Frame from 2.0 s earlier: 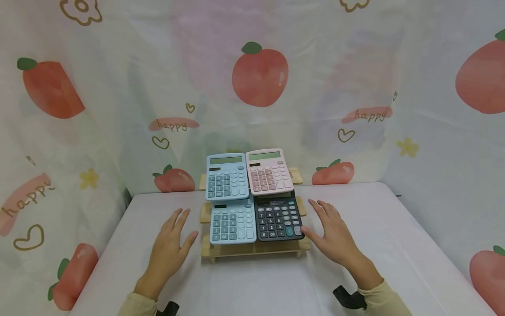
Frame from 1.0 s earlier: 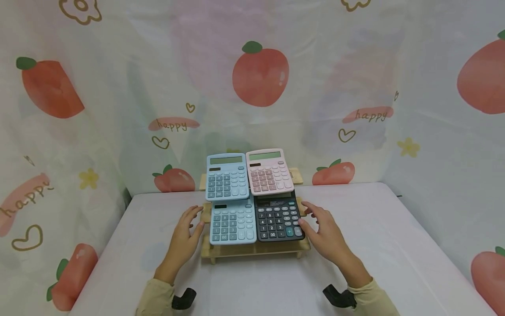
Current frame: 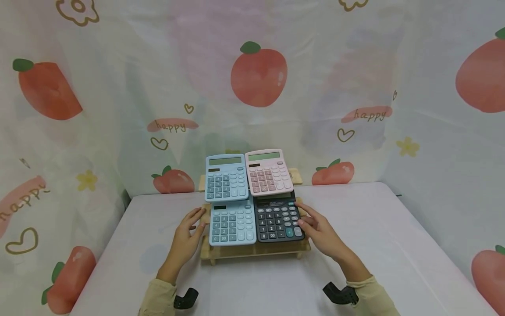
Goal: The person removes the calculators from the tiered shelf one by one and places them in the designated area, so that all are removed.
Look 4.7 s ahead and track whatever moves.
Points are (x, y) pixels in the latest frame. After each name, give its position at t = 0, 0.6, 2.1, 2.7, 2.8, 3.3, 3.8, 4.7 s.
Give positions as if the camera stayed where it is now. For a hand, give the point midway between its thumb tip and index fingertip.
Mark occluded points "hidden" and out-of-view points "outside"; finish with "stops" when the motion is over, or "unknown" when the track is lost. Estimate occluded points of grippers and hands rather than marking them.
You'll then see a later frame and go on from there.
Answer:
black calculator: (279, 219) (278, 218) (283, 219) (287, 221) (289, 220) (299, 223) (314, 218) (335, 202)
right hand: (304, 212) (304, 211) (309, 213) (314, 213) (315, 213) (325, 214) (340, 207) (362, 200)

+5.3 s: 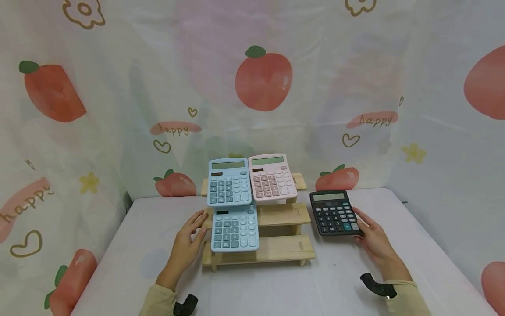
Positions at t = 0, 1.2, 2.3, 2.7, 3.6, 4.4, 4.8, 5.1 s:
right hand: (363, 211) (365, 217) (365, 215) (363, 217) (366, 207) (349, 203) (333, 208) (315, 215)

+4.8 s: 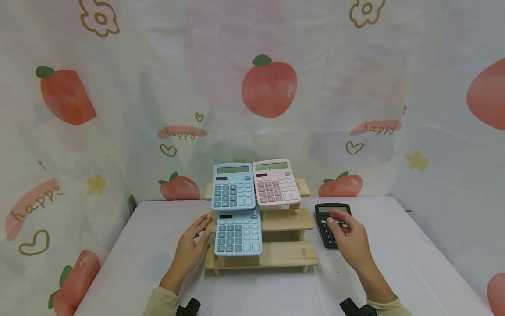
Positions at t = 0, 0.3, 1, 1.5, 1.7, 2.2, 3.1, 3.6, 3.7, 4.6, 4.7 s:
light blue calculator: (238, 232) (238, 232) (238, 232) (238, 232) (238, 232) (238, 232) (238, 232) (238, 232) (239, 234) (243, 245) (244, 248)
right hand: (336, 213) (318, 220) (287, 239) (274, 248) (272, 246) (268, 238) (266, 231) (267, 232) (267, 234) (273, 245) (275, 247)

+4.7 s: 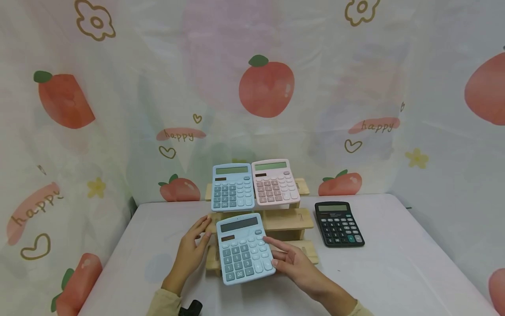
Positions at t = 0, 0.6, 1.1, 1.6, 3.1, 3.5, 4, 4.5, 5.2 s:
light blue calculator: (245, 248) (249, 255) (264, 244) (279, 235) (330, 209) (345, 206) (356, 208) (367, 211) (382, 216)
right hand: (275, 247) (283, 251) (296, 241) (312, 231) (362, 211) (376, 208) (388, 211) (398, 214) (415, 221)

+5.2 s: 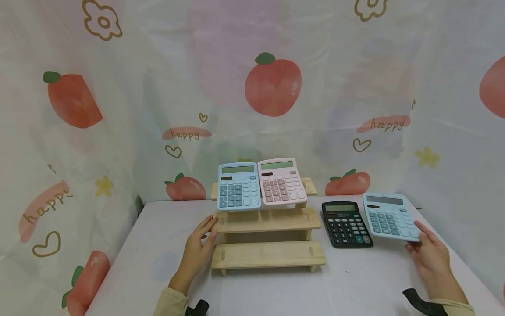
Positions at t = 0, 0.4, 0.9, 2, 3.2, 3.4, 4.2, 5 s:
right hand: (426, 222) (429, 227) (426, 227) (427, 231) (425, 234) (424, 234) (417, 223) (375, 219)

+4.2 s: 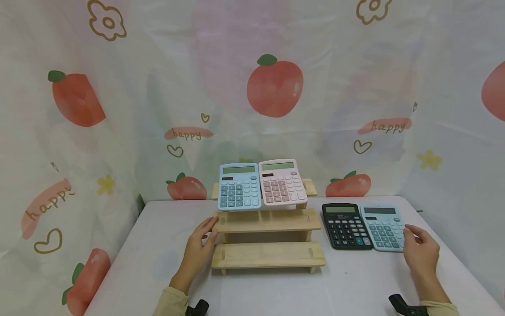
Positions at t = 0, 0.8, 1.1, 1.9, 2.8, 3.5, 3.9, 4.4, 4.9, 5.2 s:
right hand: (418, 225) (376, 221) (367, 221) (346, 218) (319, 196) (313, 189) (312, 191) (312, 192) (316, 196) (318, 199)

